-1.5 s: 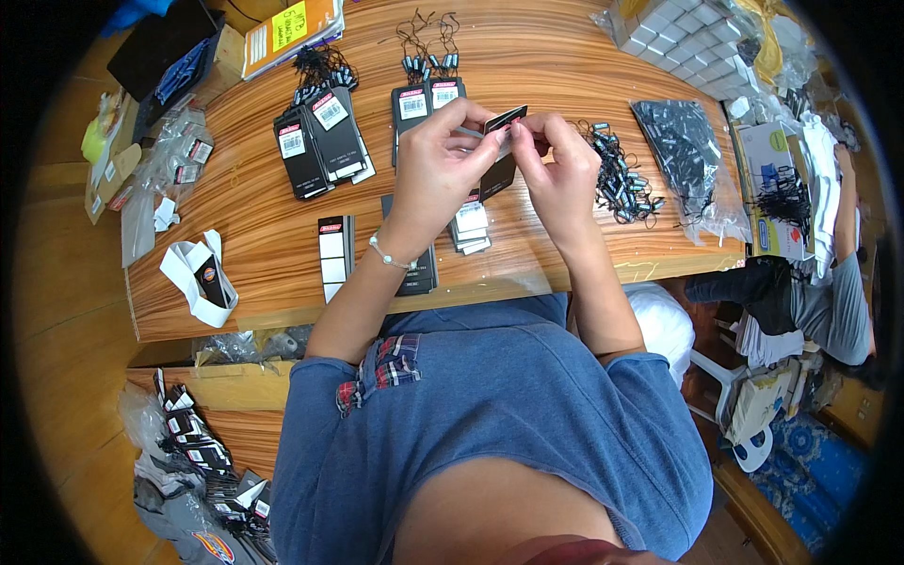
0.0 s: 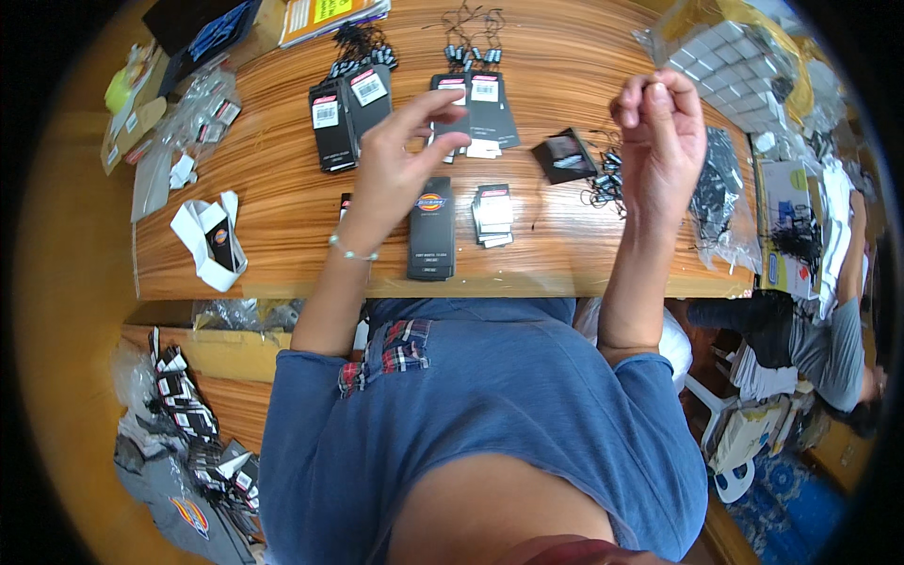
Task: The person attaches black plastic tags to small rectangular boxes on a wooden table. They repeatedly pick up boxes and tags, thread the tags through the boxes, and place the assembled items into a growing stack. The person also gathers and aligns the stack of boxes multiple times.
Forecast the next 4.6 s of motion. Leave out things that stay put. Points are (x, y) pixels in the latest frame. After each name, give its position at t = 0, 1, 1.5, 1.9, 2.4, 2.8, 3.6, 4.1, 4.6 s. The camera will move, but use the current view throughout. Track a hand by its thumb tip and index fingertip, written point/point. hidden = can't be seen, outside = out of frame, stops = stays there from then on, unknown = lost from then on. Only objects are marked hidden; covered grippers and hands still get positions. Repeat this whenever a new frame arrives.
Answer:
black hang tag with barcode label: (564, 157) (564, 155) (519, 140) (505, 162) (509, 161) (547, 112) (567, 126) (542, 120) (522, 122)
narrow white-paneled tag: (346, 205) (464, 142) (519, 124) (513, 120) (471, 71) (555, 118) hidden hidden hidden
black string with plastic seal: (610, 134) (573, 143) (541, 139) (536, 140) (533, 151) (587, 95) (576, 115) (564, 101) (544, 90)
left hand: (461, 135)/(460, 92) (458, 122)/(450, 99) (530, 124)/(533, 105) (529, 124)/(536, 103) (530, 114)/(544, 100) (519, 115)/(525, 104) (548, 139)/(545, 120) (534, 85)/(535, 77) (528, 90)/(520, 61)
right hand: (658, 90)/(655, 79) (579, 125)/(590, 103) (557, 126)/(577, 106) (553, 116)/(575, 101) (572, 99)/(560, 82) (662, 86)/(655, 80) (672, 87)/(662, 79) (604, 101)/(607, 77) (579, 106)/(592, 85)

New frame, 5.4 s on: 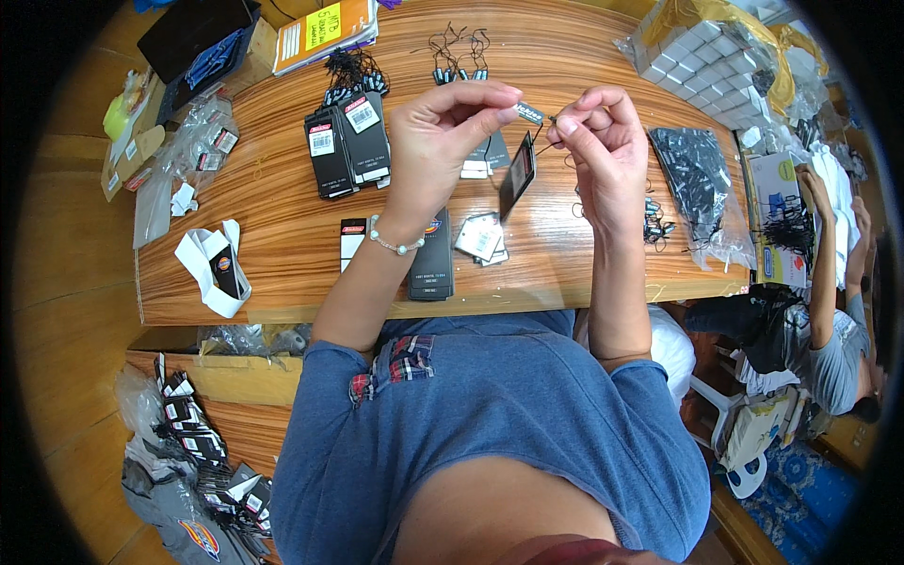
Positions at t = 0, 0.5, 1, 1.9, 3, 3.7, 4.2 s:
black hang tag with barcode label: (517, 177) (510, 160) (537, 217) (533, 156) (483, 125) stops
narrow white-paneled tag: hidden hidden hidden (529, 177) (467, 151) stops
black string with plastic seal: (533, 114) (534, 115) (538, 127) (575, 102) (490, 54) (480, 76) (480, 76)
left hand: (510, 114)/(513, 93) (512, 114)/(515, 95) (520, 131)/(523, 114) (539, 165)/(543, 115) (479, 116)/(468, 82) (417, 234)/(399, 184) (429, 237)/(418, 184)
right hand: (565, 121)/(577, 105) (554, 120)/(569, 103) (553, 129)/(557, 112) (571, 111)/(558, 103) outside (484, 5)/outside (508, 187)/(510, 173)

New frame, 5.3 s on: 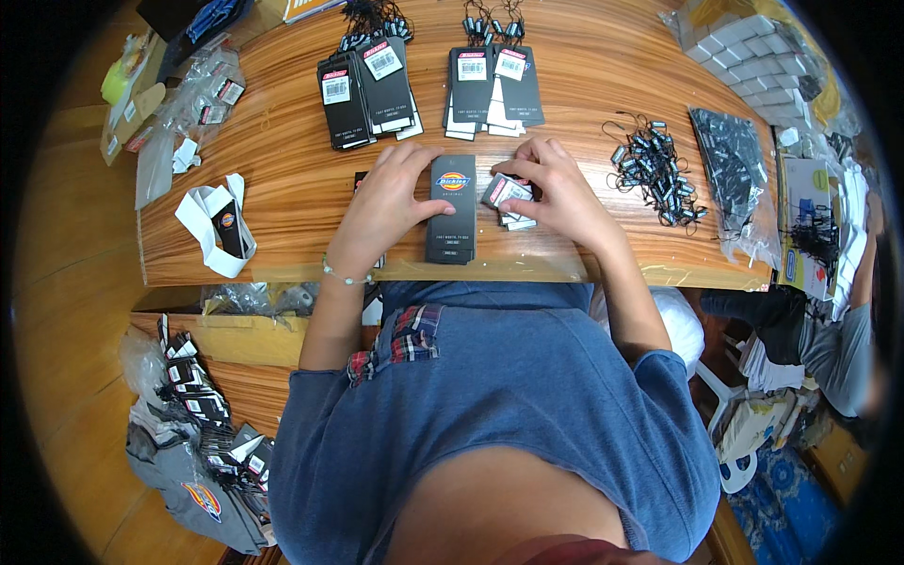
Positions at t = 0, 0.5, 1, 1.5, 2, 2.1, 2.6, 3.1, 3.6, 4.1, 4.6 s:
black hang tag with logo: (452, 208) (459, 204) (514, 188) (581, 194) (601, 202) (601, 185) (597, 201) (590, 202) (565, 117) (561, 124) (559, 126)
small barcode tag: (507, 194) (509, 188) (518, 177) (588, 187) (610, 196) (608, 182) (605, 198) (601, 198) (571, 108) stops
black string with plastic seal: hidden hidden (624, 159) (669, 141) (630, 150) (630, 147) (623, 151) (675, 132) (605, 127) (570, 156) (565, 154)
left hand: (451, 210)/(439, 154) (454, 187)/(453, 157) (502, 173)/(503, 139) (576, 179)/(581, 158) (601, 190)/(609, 173) (594, 177)/(601, 160) (598, 191)/(605, 176) (594, 189)/(600, 175) (561, 104)/(557, 79) (567, 108)/(564, 88) (567, 108)/(566, 89)
right hand: (514, 204)/(503, 170) (512, 193)/(520, 182) (623, 161)/(626, 154) (685, 135)/(685, 120) (646, 138)/(655, 132) (648, 136)/(657, 127) (647, 131)/(650, 122) (720, 106)/(724, 100) (593, 111)/(598, 101) stops

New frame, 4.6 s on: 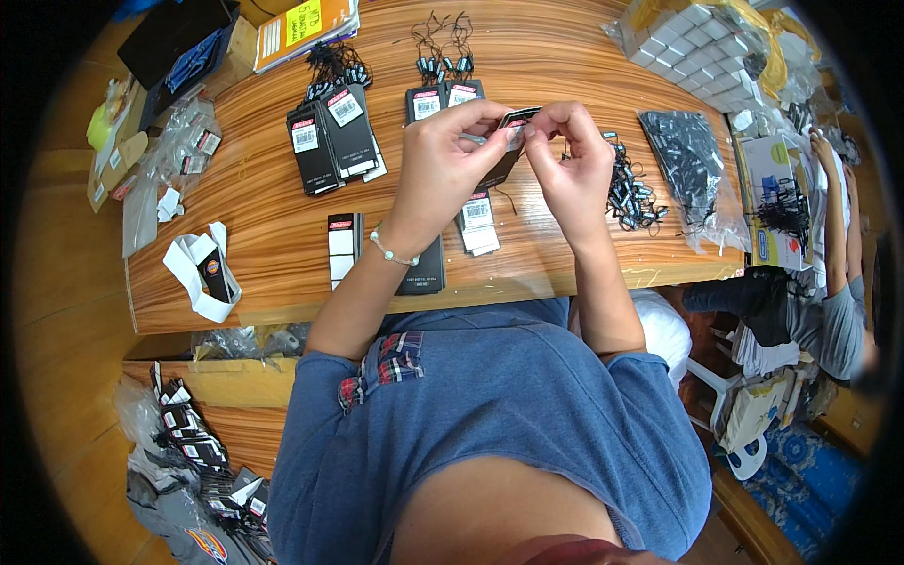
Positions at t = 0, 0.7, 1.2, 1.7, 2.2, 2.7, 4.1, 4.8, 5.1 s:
black hang tag with logo: (504, 151) (482, 114) (464, 87) (513, 154) (553, 127) (546, 170) (535, 165) (563, 148) (558, 158)
small barcode tag: (514, 134) hidden hidden (515, 143) (562, 124) hidden hidden (567, 145) (555, 147)
black string with plastic seal: (514, 177) (533, 174) (534, 151) (564, 120) (601, 118) (553, 154) (549, 172) (585, 120) (556, 130)
narrow white-paneled tag: (342, 250) (342, 250) (342, 250) (342, 250) (342, 250) (405, 185) (505, 99) (561, 157) hidden
left hand: (511, 134)/(509, 116) (524, 146)/(527, 131) (533, 139)/(549, 126) (517, 142)/(529, 118) (348, 254)/(339, 209) (399, 160)/(396, 131) (546, 139)/(561, 125) (531, 137)/(539, 131) (550, 150)/(537, 126)
right hand: (534, 132)/(537, 124) (545, 138)/(552, 109) (568, 122)/(554, 112) (652, 88)/(641, 83) (658, 107)/(652, 76) (584, 124)/(587, 102) (581, 123)/(577, 100) (658, 98)/(646, 91) (648, 89)/(636, 82)

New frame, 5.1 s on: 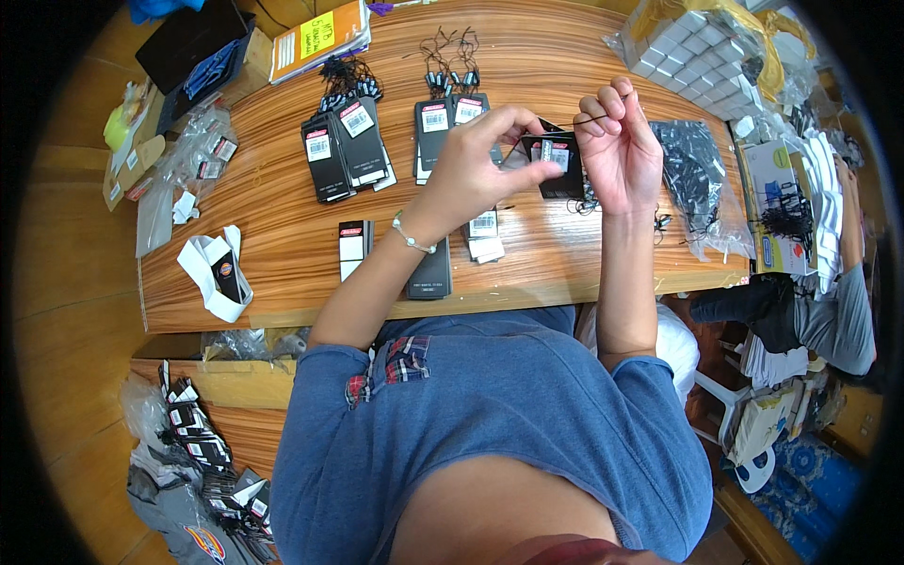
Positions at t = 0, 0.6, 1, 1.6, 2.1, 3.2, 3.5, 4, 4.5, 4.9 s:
black hang tag with logo: (557, 165) (525, 140) (541, 184) (541, 183) (521, 182) (524, 183) (544, 191) (530, 144) (531, 176) (530, 192)
small barcode tag: (554, 155) (528, 138) (538, 158) (533, 159) (523, 173) hidden hidden hidden hidden hidden
black string with plastic seal: (554, 138) (525, 119) (538, 124) (542, 132) (551, 137) (529, 137) (531, 143) (528, 121) (521, 140) (513, 160)
left hand: (549, 158)/(536, 135) (530, 128)/(522, 111) (535, 132)/(543, 117) (533, 134)/(539, 121) (540, 137)/(548, 125) (515, 131)/(522, 120) (517, 138)/(524, 125) (514, 127)/(515, 111) (506, 140)/(509, 127) (498, 156)/(502, 147)
right hand: (640, 96)/(629, 89) (601, 113)/(594, 99) (568, 134)/(577, 113) (560, 135)/(569, 118) (562, 137)/(570, 122) (546, 140)/(544, 132) (547, 144)/(545, 136) (545, 131)/(548, 127) (531, 147)/(533, 144) (522, 172)/(517, 164)

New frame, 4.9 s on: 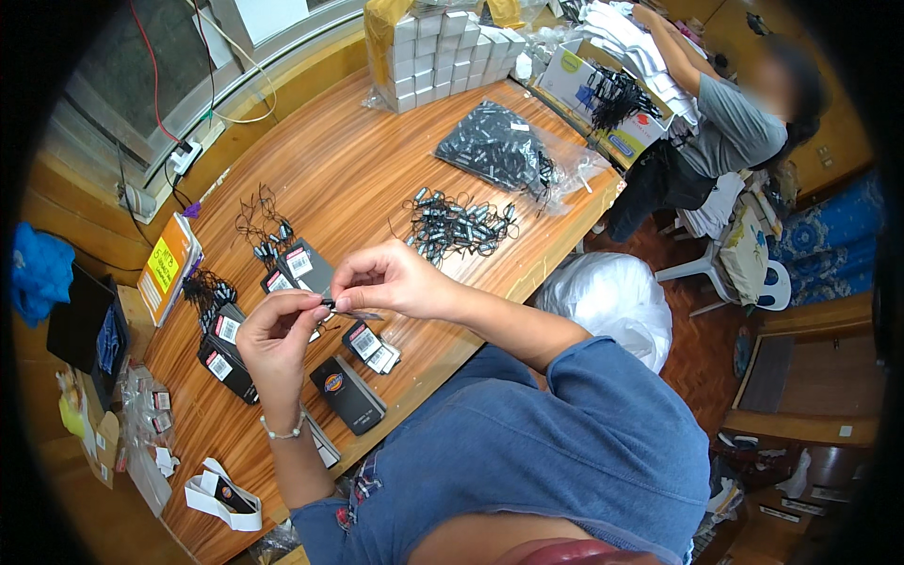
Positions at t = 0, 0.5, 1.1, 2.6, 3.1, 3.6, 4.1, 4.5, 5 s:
black hang tag with logo: (359, 315) (357, 331) (355, 304) (383, 265) (382, 263) (378, 268) (379, 268) (376, 269) (363, 276)
small barcode tag: hidden hidden hidden hidden (389, 288) (389, 291) (389, 291) (381, 282) (367, 266)
black string with plastic seal: (329, 302) (336, 314) (328, 299) (405, 297) (413, 291) (410, 289) (412, 290) (414, 277) (357, 219)
left hand: (319, 307)/(315, 301) (326, 320)/(323, 311) (325, 304)/(311, 288) (400, 301)/(399, 292) (416, 311)/(416, 307) (422, 314)/(417, 314) (419, 315)/(415, 314) (407, 298)/(404, 292) (344, 240)/(341, 226)
right hand: (339, 308)/(335, 303) (345, 320)/(341, 313) (346, 298)/(339, 296) (429, 294)/(421, 289) (424, 299)/(412, 293) (424, 291)/(415, 283) (423, 289)/(414, 280) (422, 277)/(411, 270) (366, 233)/(356, 240)

